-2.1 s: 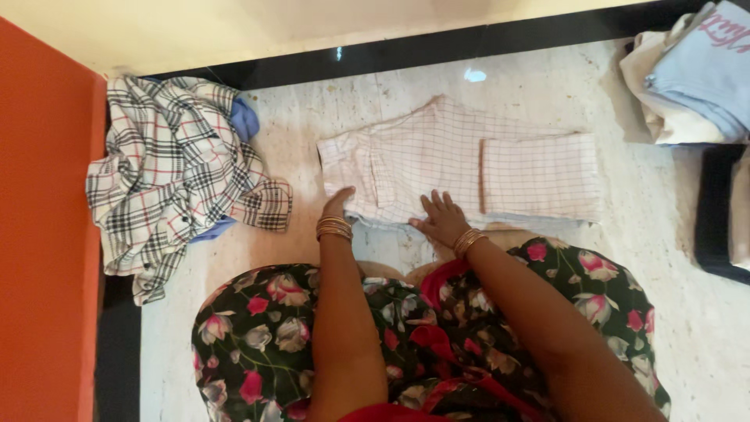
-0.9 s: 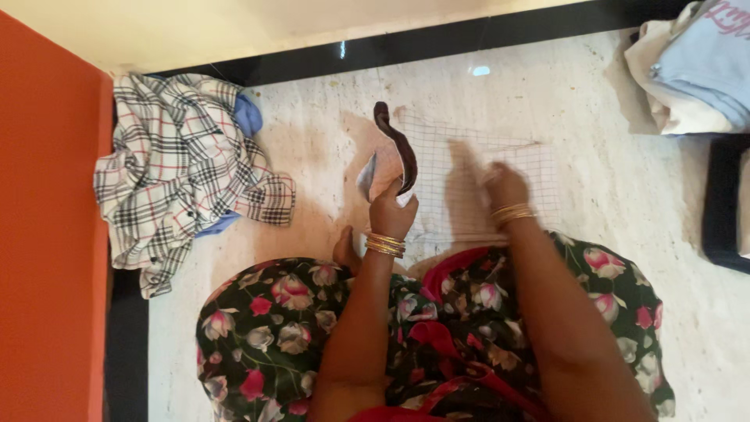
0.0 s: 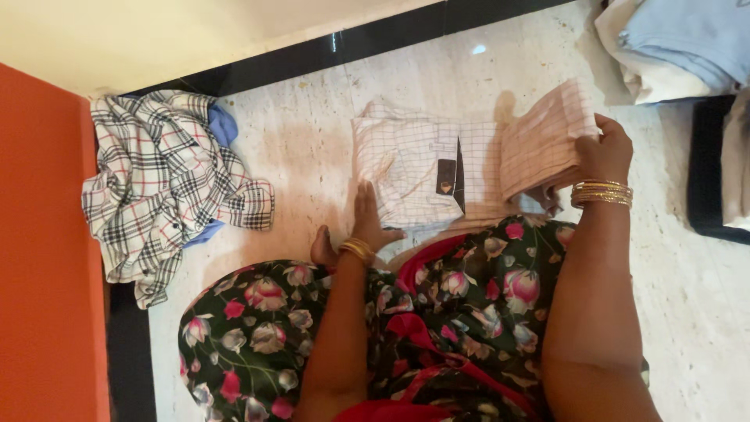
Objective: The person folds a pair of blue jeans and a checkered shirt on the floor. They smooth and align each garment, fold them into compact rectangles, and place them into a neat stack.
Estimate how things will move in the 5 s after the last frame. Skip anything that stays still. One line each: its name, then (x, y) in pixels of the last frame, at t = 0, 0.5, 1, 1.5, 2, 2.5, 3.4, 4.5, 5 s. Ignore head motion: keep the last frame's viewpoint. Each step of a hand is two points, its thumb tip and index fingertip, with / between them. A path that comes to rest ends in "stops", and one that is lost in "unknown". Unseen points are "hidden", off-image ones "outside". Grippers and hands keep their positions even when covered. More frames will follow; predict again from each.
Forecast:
white checkered trousers: (475, 170) (477, 167) (486, 170) (488, 162) (416, 146) (399, 162) (395, 159) (386, 161) (386, 161)
left hand: (399, 228)/(363, 182) (396, 224)/(393, 188) (422, 201)/(424, 182) (413, 224)/(392, 190) (300, 192)/(307, 164) (330, 208)/(329, 172) (361, 195)/(359, 181) (395, 220)/(391, 179) (359, 182)/(353, 161)
right hand: (584, 140)/(593, 117) (565, 141)/(574, 118) (570, 142)/(579, 121) (579, 136)/(590, 116) (555, 138)/(565, 115) (465, 166)/(476, 136) (444, 137)/(444, 123) (438, 152)/(460, 127) (471, 144)/(482, 125)

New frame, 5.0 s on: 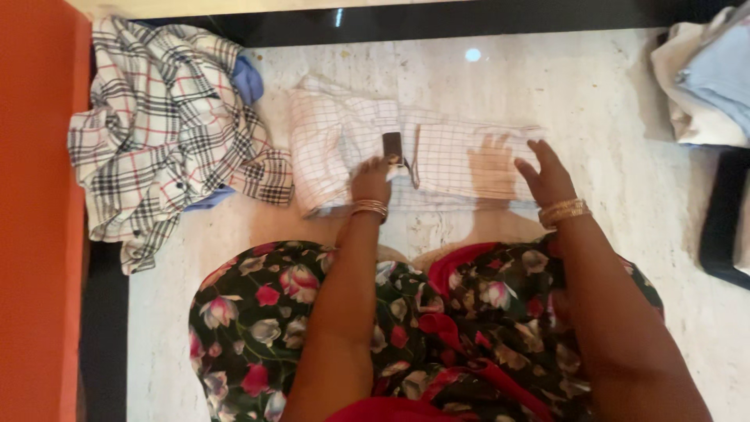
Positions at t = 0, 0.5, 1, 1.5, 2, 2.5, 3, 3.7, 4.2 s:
white checkered trousers: (415, 156) (415, 156) (428, 162) (446, 157) (446, 158) (449, 155) (523, 154) (475, 156) (474, 154)
left hand: (388, 176)/(386, 153) (407, 202)/(411, 174) (434, 204)/(425, 175) (436, 218)/(421, 177) (431, 225)/(422, 176) (437, 226)/(428, 177) (414, 177)/(392, 163) (411, 177)/(425, 191) (431, 182)/(428, 186)
right hand: (521, 163)/(533, 145) (548, 170)/(553, 161) (538, 188)/(562, 189) (558, 174)/(588, 159) (522, 183)/(554, 164) (572, 170)/(590, 170) (668, 155)/(686, 157) (441, 191)/(439, 182) (452, 209)/(441, 190)

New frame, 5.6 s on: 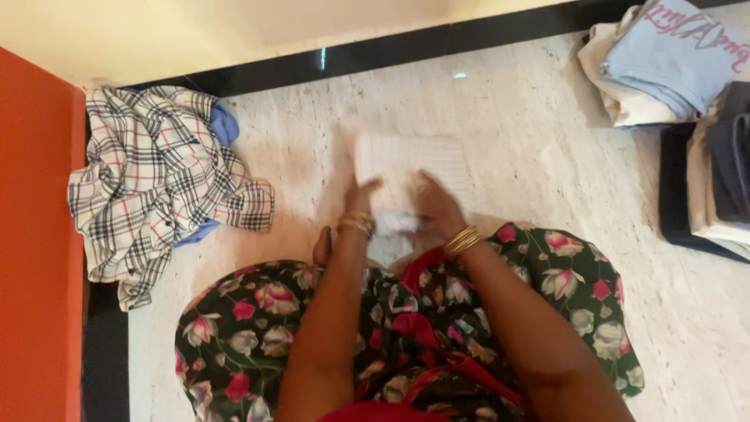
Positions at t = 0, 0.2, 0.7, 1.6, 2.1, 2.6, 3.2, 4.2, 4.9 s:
white checkered trousers: (408, 178) (371, 70) (392, 179) (386, 185) (391, 181) (396, 175) (396, 175) (400, 140) (416, 179)
left hand: (380, 179)/(373, 164) (392, 159)/(385, 125) (402, 223)/(385, 204) (377, 217)/(339, 207) (356, 214)/(349, 205) (405, 204)/(381, 181) (413, 212)/(388, 184) (381, 183)/(376, 174) (401, 215)/(393, 218)
right hand: (427, 187)/(423, 171) (492, 157)/(485, 146) (491, 156)/(496, 148) (447, 192)/(455, 191) (448, 194)/(458, 192) (410, 192)/(425, 167) (419, 186)/(430, 168) (503, 180)/(492, 173) (427, 209)/(451, 179)

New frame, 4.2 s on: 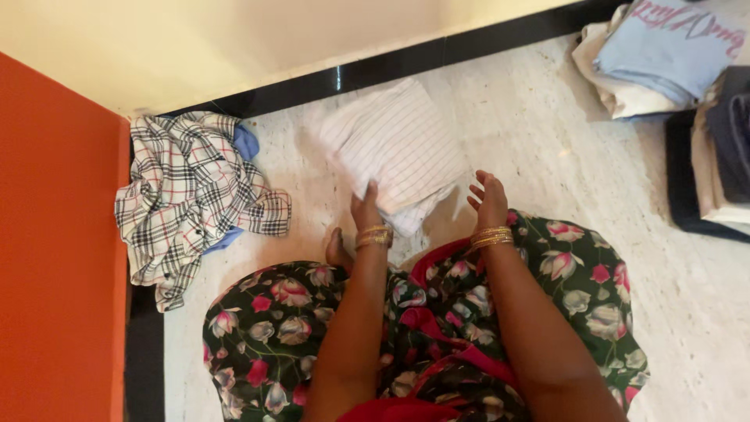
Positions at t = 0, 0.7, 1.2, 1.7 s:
white checkered trousers: (393, 147) (412, 185) (409, 184) (415, 186)
left hand: (375, 186)/(371, 179) (397, 217)/(391, 221) (395, 218)/(364, 204) (385, 221)/(351, 218)
right hand: (491, 177)/(481, 173) (426, 213)/(447, 184) (419, 212)/(443, 181) (425, 210)/(454, 180)

